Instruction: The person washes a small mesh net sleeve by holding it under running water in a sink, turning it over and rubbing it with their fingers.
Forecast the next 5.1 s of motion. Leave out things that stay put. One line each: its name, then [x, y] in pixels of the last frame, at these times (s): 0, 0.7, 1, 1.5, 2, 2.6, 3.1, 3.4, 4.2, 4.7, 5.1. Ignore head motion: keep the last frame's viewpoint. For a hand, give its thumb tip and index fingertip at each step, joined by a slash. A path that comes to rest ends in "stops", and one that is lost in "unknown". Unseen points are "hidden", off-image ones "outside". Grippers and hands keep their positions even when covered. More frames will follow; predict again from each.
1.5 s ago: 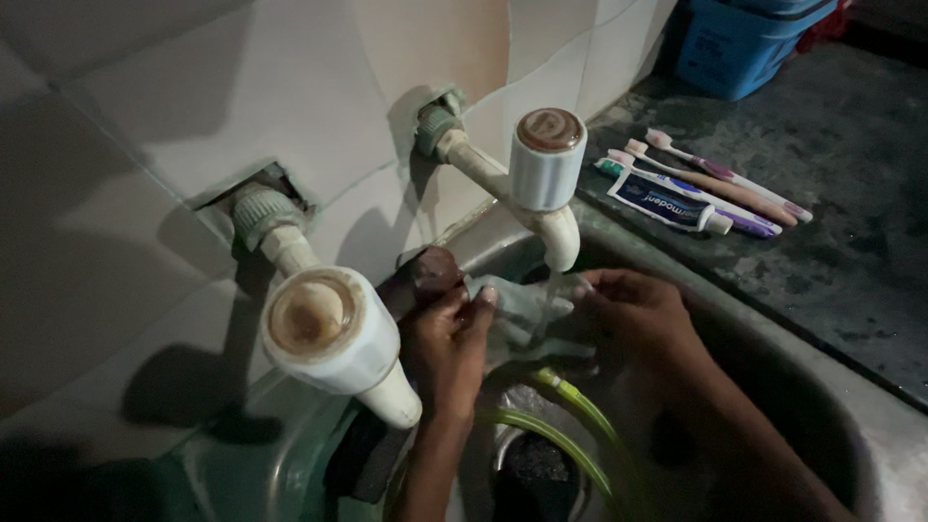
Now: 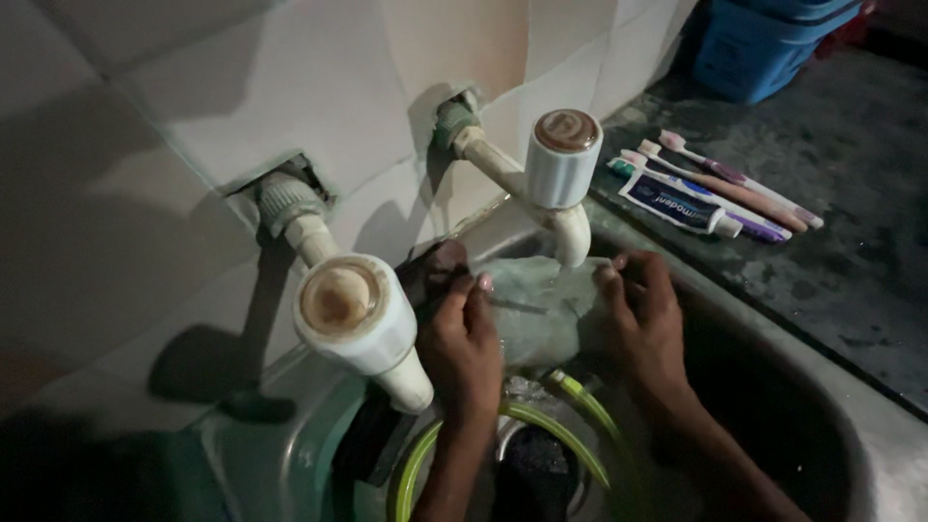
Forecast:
small pale green mesh sleeve: [541, 307] [529, 327] [534, 311] [533, 323] [542, 331] [556, 339] [536, 317] [529, 333] [548, 343] [523, 321] [538, 316]
left hand: [482, 280]/[479, 278] [482, 285]/[480, 297] [475, 286]/[468, 274] [477, 289]/[472, 275] [486, 283]/[480, 283] [495, 298]/[501, 299] [487, 301]/[504, 310] [509, 334]/[518, 316] [536, 325]/[535, 323] [506, 305]/[501, 298] [528, 302]/[528, 282]
right hand: [605, 269]/[616, 263] [579, 300]/[565, 294] [600, 287]/[597, 258] [607, 311]/[601, 263] [589, 303]/[591, 237] [605, 306]/[601, 281] [579, 319]/[561, 286] [560, 343]/[555, 310] [556, 325]/[552, 279] [575, 339]/[567, 328] [573, 327]/[563, 300]

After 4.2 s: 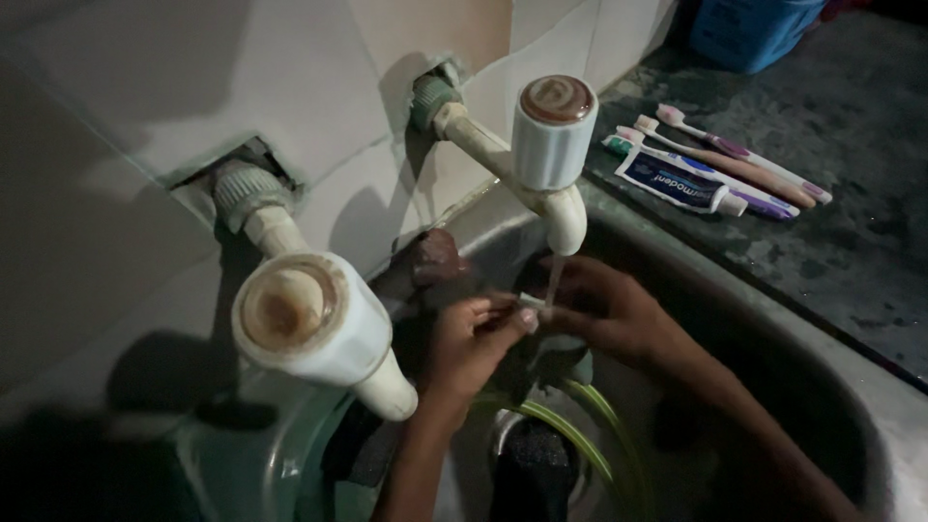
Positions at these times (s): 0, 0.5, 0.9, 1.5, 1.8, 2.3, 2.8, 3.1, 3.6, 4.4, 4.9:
small pale green mesh sleeve: [542, 336] [516, 314] [531, 308] [528, 305] [526, 300] [534, 319] [561, 294] [593, 281] [608, 296] [536, 307] [520, 317]
left hand: [530, 318]/[528, 315] [498, 297]/[492, 290] [520, 294]/[520, 273] [516, 307]/[520, 293] [507, 305]/[506, 286] [532, 303]/[529, 297] [531, 353]/[507, 289] [538, 333]/[534, 311] [536, 363]/[546, 320] [507, 326]/[493, 294] [497, 355]/[499, 330]
right hand: [551, 317]/[546, 268] [571, 331]/[563, 319] [569, 319]/[558, 291] [548, 307]/[542, 288] [543, 299]/[538, 290] [550, 305]/[544, 280] [597, 262]/[596, 249] [660, 241]/[661, 232] [643, 235]/[641, 232] [563, 280]/[554, 267] [558, 285]/[553, 269]

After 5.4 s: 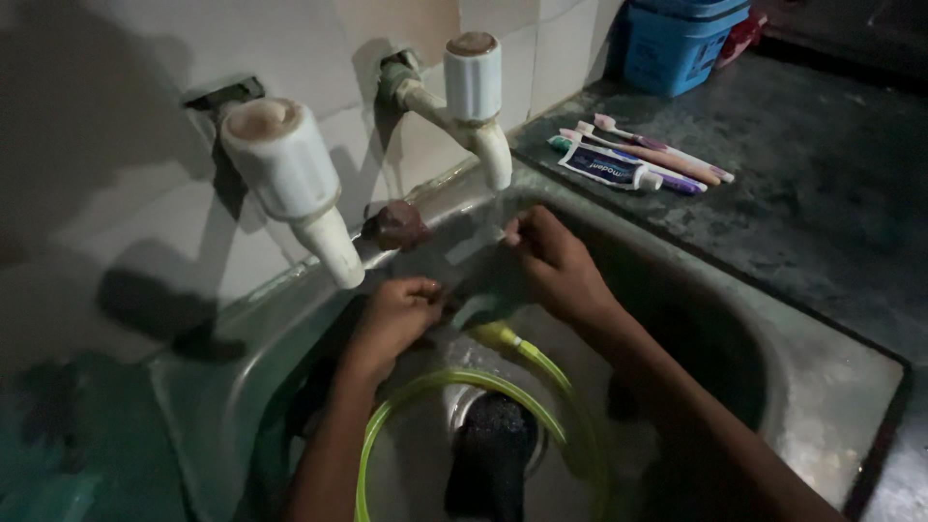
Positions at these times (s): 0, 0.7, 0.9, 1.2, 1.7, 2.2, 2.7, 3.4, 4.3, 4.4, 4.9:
small pale green mesh sleeve: [483, 271] [506, 264] [505, 256] [511, 266] [509, 266] [505, 279] [485, 278] [484, 275] [493, 250] [489, 246] [484, 268]
left hand: [439, 312]/[446, 297] [460, 280]/[459, 264] [452, 256]/[448, 254] [466, 244]/[463, 238] [463, 253]/[456, 247] [466, 284]/[476, 285] [452, 264]/[461, 261] [440, 247]/[449, 256] [477, 266]/[470, 208] [468, 261]/[474, 197] [436, 244]/[441, 215]
right hand: [511, 240]/[508, 236] [559, 223]/[543, 225] [568, 214]/[566, 213] [557, 225]/[560, 213] [566, 249]/[563, 232] [553, 252]/[533, 255] [523, 279]/[528, 273] [502, 295]/[507, 304] [496, 266]/[504, 273] [519, 253]/[520, 248] [527, 253]/[519, 251]

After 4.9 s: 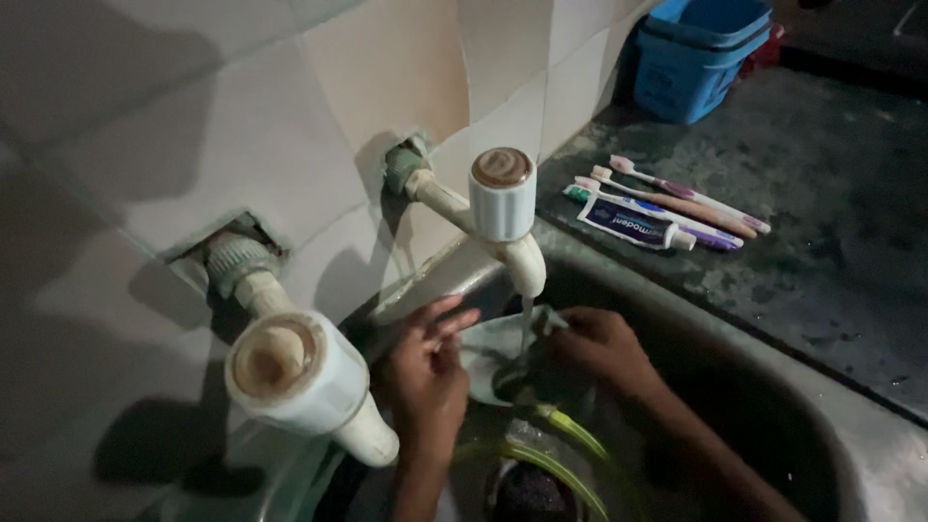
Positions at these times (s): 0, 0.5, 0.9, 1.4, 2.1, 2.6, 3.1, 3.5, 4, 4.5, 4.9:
small pale green mesh sleeve: [505, 352] [516, 339] [521, 463] [524, 423] [503, 375] [452, 364] [459, 388] [466, 383] [513, 387] [561, 378] [539, 411]
left hand: [452, 335]/[455, 302] [444, 331]/[439, 292] [512, 395]/[521, 377] [545, 396]/[544, 392] [510, 359]/[516, 364] [468, 310]/[482, 309] [467, 345]/[484, 338] [456, 351]/[475, 336] [462, 351]/[486, 316] [409, 377]/[442, 327] [430, 385]/[467, 336]
right hand: [549, 331]/[538, 323] [581, 309]/[567, 311] [505, 423]/[479, 431] [571, 329]/[562, 319] [537, 348]/[495, 361] [503, 358]/[482, 362] [536, 362]/[513, 360] [474, 393]/[455, 380] [494, 396]/[484, 372] [537, 340]/[511, 324] [571, 329]/[492, 339]

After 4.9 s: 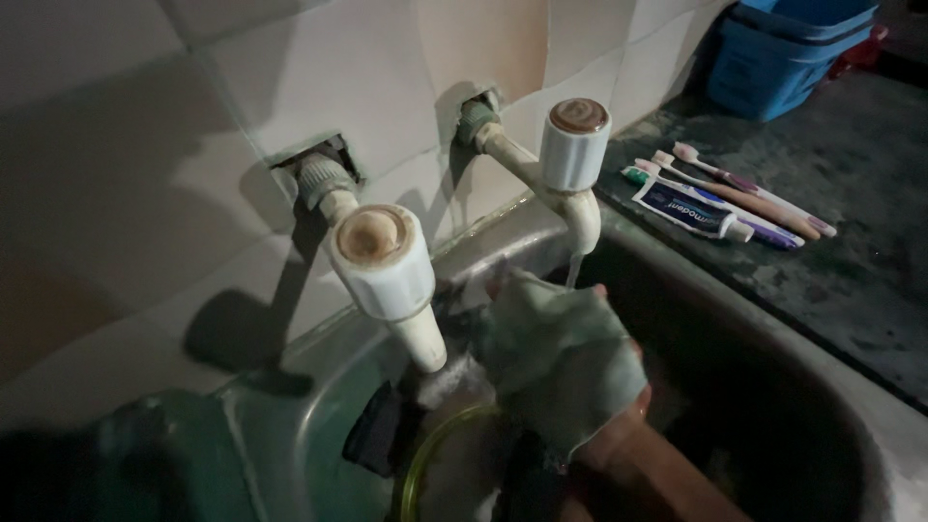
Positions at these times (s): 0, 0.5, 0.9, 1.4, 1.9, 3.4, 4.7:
small pale green mesh sleeve: [558, 357] [562, 344] [541, 338] [553, 309] [550, 312] [539, 363] [534, 363]
left hand: [455, 325]/[495, 287] [459, 322]/[513, 285] [436, 320]/[502, 281] [457, 282]/[508, 241] [463, 288]/[519, 255] [470, 335]/[513, 302] [463, 339]/[506, 306]
right hand: [600, 285]/[522, 285] [581, 304]/[572, 271] [619, 273]/[560, 287] [623, 259]/[557, 266] [604, 265]/[558, 263] [592, 305]/[532, 297] [581, 303]/[526, 302]

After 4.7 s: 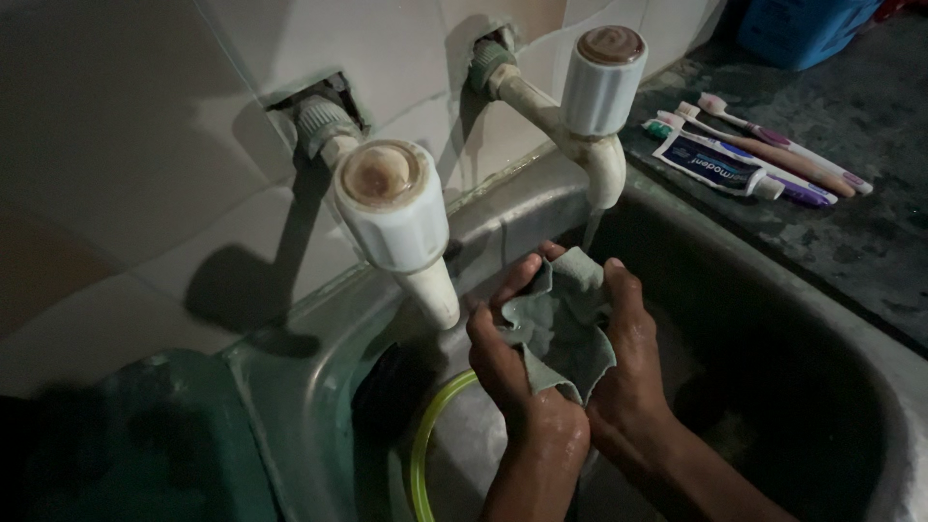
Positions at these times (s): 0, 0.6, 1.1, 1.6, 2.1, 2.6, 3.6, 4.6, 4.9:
small pale green mesh sleeve: [561, 325] [563, 327] [567, 305] [577, 301] [598, 283] [567, 278] [552, 295] [559, 263] [562, 246]
left hand: [485, 298]/[532, 265] [486, 295]/[534, 261] [482, 277]/[540, 239] [481, 274]/[507, 264] [548, 274]/[544, 247] [528, 256]/[524, 214] [518, 289]/[493, 259] [518, 259]/[510, 253] [541, 247]/[533, 234]
right hand: [616, 260]/[552, 262] [622, 265]/[555, 259] [627, 251]/[561, 243] [653, 242]/[598, 242] [669, 211]/[619, 225] [604, 233]/[583, 213] [594, 286]/[601, 235] [612, 236]/[602, 237] [599, 246]/[597, 211]

